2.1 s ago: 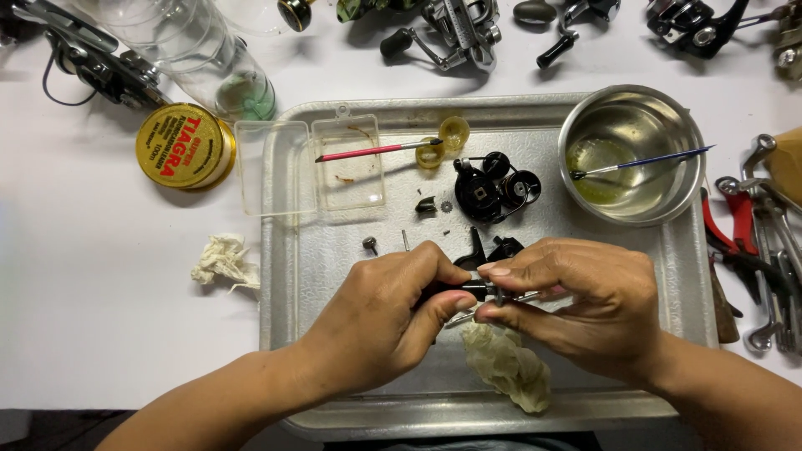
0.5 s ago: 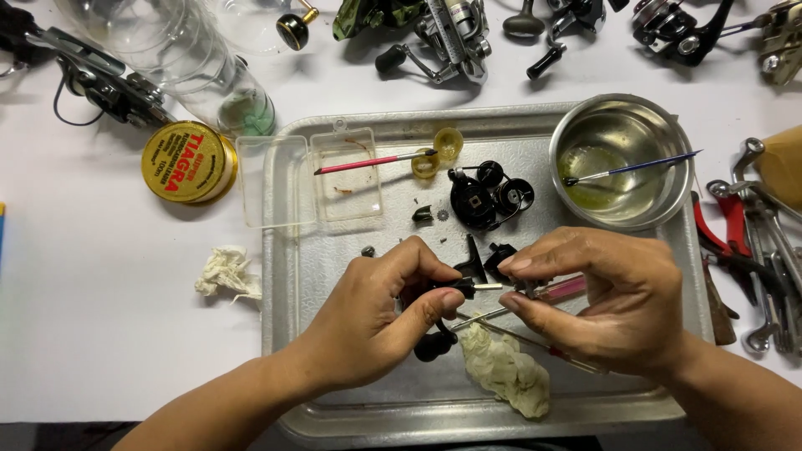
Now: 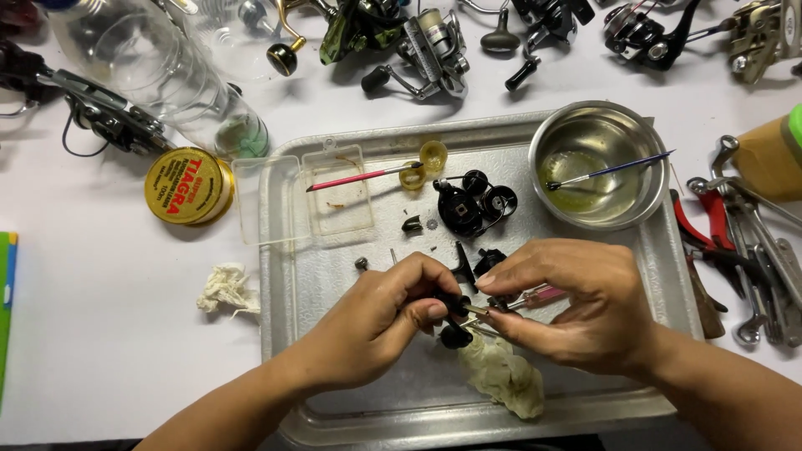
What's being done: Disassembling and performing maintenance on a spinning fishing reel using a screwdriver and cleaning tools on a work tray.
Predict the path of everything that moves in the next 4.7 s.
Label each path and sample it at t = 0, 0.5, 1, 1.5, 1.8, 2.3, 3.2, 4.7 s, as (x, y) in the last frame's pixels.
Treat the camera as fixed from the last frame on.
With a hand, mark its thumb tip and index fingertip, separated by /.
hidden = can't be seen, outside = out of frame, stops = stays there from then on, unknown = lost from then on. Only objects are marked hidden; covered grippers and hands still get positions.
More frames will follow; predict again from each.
black reel crank handle: (449, 316) (436, 320) (407, 309) (339, 313) (318, 335) (307, 336) (303, 331) (303, 331)
small metal drive gear: (499, 304) (502, 289) (503, 275) (503, 266) (490, 272) (419, 279) (475, 253) (401, 251)
crumpled yellowish tissue: (504, 375) (504, 375) (504, 375) (504, 375) (504, 375) (504, 375) (504, 375) (483, 362)
left hand: (439, 305)/(453, 295) (447, 313)/(442, 287) (428, 301)/(431, 264) (328, 282)/(345, 272) (308, 310)/(318, 305) (293, 303)/(304, 299) (262, 242)/(276, 275) (323, 202)/(338, 168)
right hand: (481, 317)/(484, 287) (479, 303)/(486, 277) (477, 304)/(484, 268) (480, 303)/(484, 266) (466, 301)/(461, 277) (403, 303)/(397, 280) (457, 275)/(449, 254) (496, 366)/(451, 357)

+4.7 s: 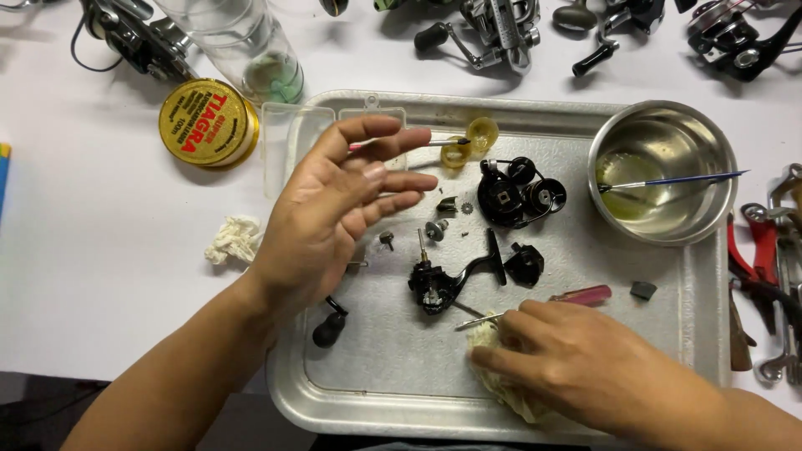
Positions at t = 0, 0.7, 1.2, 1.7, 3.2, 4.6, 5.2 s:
crumpled yellowish tissue: (501, 361) (475, 395) (509, 361) (533, 411) (455, 373) (522, 384) (522, 384)
left hand: (380, 167)/(398, 131) outside/(549, 375) (520, 398)/(551, 342) outside/(560, 416) (414, 421)/(408, 403) (370, 319)/(390, 331) (433, 228)/(429, 216)
right hand: (518, 368)/(472, 352) (495, 436)/(470, 398) (502, 410)/(492, 378) outside/(544, 432) (581, 374)/(558, 352) (499, 299)/(487, 280) (463, 290)/(479, 288)

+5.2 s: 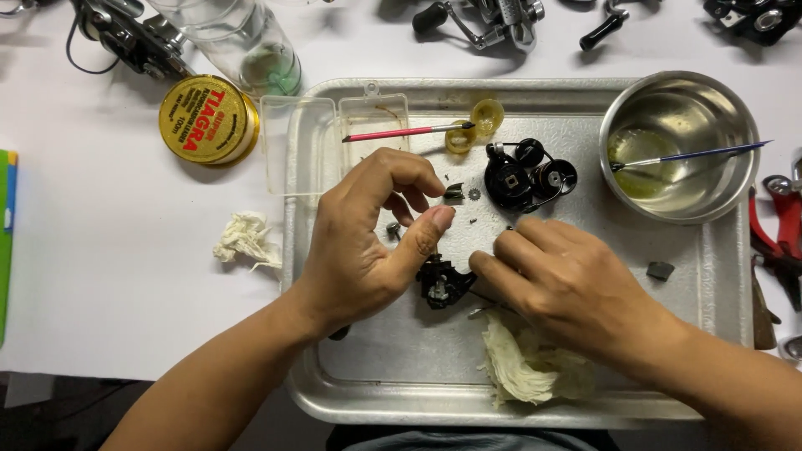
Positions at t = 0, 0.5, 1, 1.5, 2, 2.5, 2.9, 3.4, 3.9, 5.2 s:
black reel body with shaft: (444, 283) (498, 296) (490, 309) (488, 309) (486, 307) (482, 306) (482, 306) (482, 307) (481, 309) (483, 261)
left hand: (442, 208)/(437, 195) (465, 246)/(482, 230) (468, 246)/(470, 247) (463, 240)/(463, 243) (464, 243)/(467, 246) (463, 241)/(463, 245) (463, 240)/(463, 243) (463, 243)/(466, 246) (464, 246)/(466, 246) (463, 243)/(479, 252)
right hand: (474, 271)/(491, 268) (569, 256)/(548, 247) (557, 272)/(529, 266) (561, 277)/(527, 269) (555, 273)/(526, 267) (551, 280)/(523, 270) (549, 283)/(522, 273) (544, 284)/(524, 276) (539, 287)/(525, 276) (546, 261)/(535, 244)

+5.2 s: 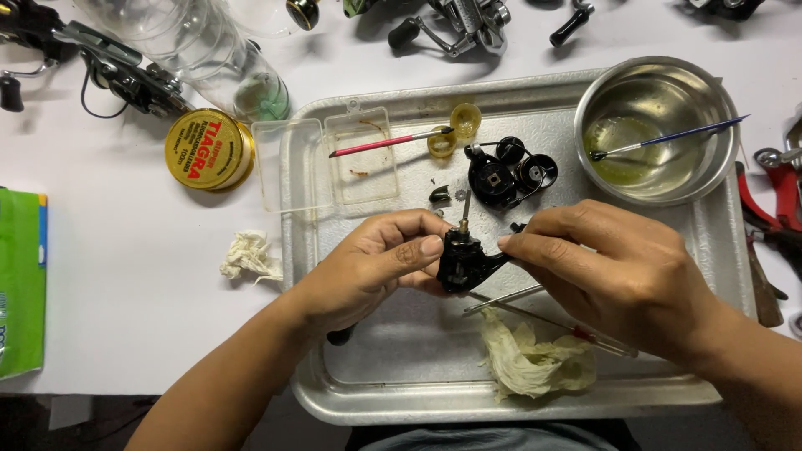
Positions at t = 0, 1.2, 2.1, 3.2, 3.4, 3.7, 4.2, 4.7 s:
crumpled yellowish tissue: (536, 360) (536, 360) (511, 357) (626, 343) (619, 342) (599, 341) stops
black reel body with shaft: (465, 262) (441, 242) (419, 231) (418, 234) (421, 236) (420, 233) (418, 227) (424, 230)
pink-handled screwdriver: (520, 294) (520, 294) (520, 294) (520, 294) (520, 294) (520, 294) (520, 294) (549, 285)
left hand: (440, 246)/(460, 253) (418, 245)/(435, 221) (392, 229)/(421, 208) (394, 231)/(419, 212) (401, 236)/(415, 215) (409, 235)/(415, 219) (403, 226)/(413, 209) (400, 225)/(426, 209)
right hand: (520, 256)/(508, 241) (589, 281)/(588, 268) (528, 372)/(504, 356) (630, 315)/(626, 296) (534, 293)/(529, 279) (491, 252)/(500, 272) (677, 378)/(693, 367) (581, 295)/(578, 276)

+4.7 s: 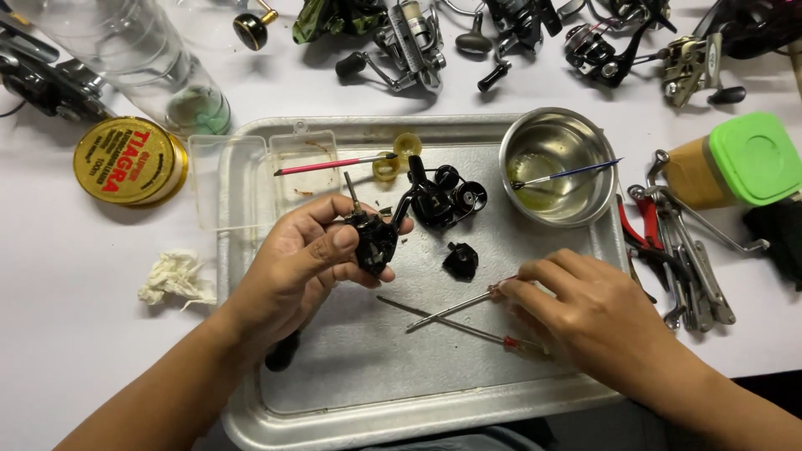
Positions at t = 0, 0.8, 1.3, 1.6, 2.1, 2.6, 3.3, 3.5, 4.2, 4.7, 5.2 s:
black reel body with shaft: (376, 242) (385, 244) (390, 253) (391, 254) (389, 251) (369, 234) (373, 237) (373, 237) (386, 245) stops
pink-handled screwdriver: (482, 297) (533, 315) (536, 297) (530, 294) (529, 293) (492, 302) (489, 319) stops
long screwdriver with clear and red handle: (480, 333) (480, 333) (480, 333) (480, 333) (480, 333) (480, 333) (473, 344) (491, 351) (525, 295) stops
left hand: (355, 236)/(377, 223) (365, 235)/(380, 233) (374, 262)/(384, 243) (377, 262)/(379, 240) (371, 262)/(374, 240) (346, 230)/(365, 214) (349, 232)/(370, 215) (352, 231)/(372, 217) (369, 252)/(382, 235) (383, 263)/(374, 240) (379, 252)/(379, 240)
right hand: (511, 302)/(508, 286) (548, 325)/(546, 302) (564, 317)/(550, 291) (553, 313)/(540, 287) (559, 307)/(544, 285) (511, 314)/(512, 295) (496, 356)/(500, 344) (536, 361)/(522, 349) (580, 314)/(560, 292) (575, 316)/(560, 296) (558, 324)/(556, 292)

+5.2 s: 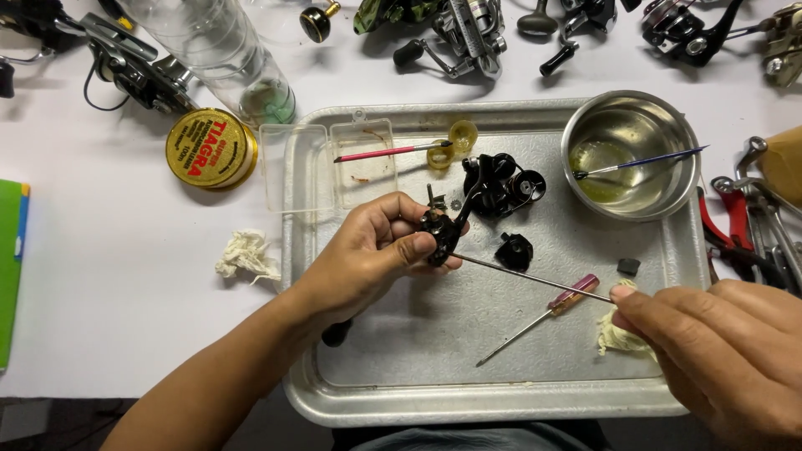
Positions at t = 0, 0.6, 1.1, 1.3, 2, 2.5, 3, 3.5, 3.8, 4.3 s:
black reel body with shaft: (442, 234) (436, 230) (437, 230) (436, 230) (436, 231) (438, 233) (437, 233) (433, 231) (426, 223) (421, 221)
long screwdriver with clear and red handle: (584, 293) (598, 267) (574, 261) (567, 255) (549, 254) (536, 257) (525, 258) (578, 250) (532, 271) (571, 265)
left hand: (430, 242)/(430, 231) (427, 242)/(419, 226) (430, 243)/(423, 227) (431, 244)/(422, 227) (431, 246)/(423, 227) (431, 248)/(425, 229) (433, 248)/(426, 229) (426, 240)/(419, 226) (417, 228)/(409, 215) (414, 223)/(405, 213)
right hand: (619, 324)/(619, 291) (627, 280)/(647, 257) (590, 267)/(603, 250) (590, 254)/(603, 253) (583, 255)/(572, 252) (563, 244)/(561, 259) (537, 252)/(547, 258) (592, 242)/(596, 248) (545, 277)/(548, 273) (550, 252)/(534, 253)

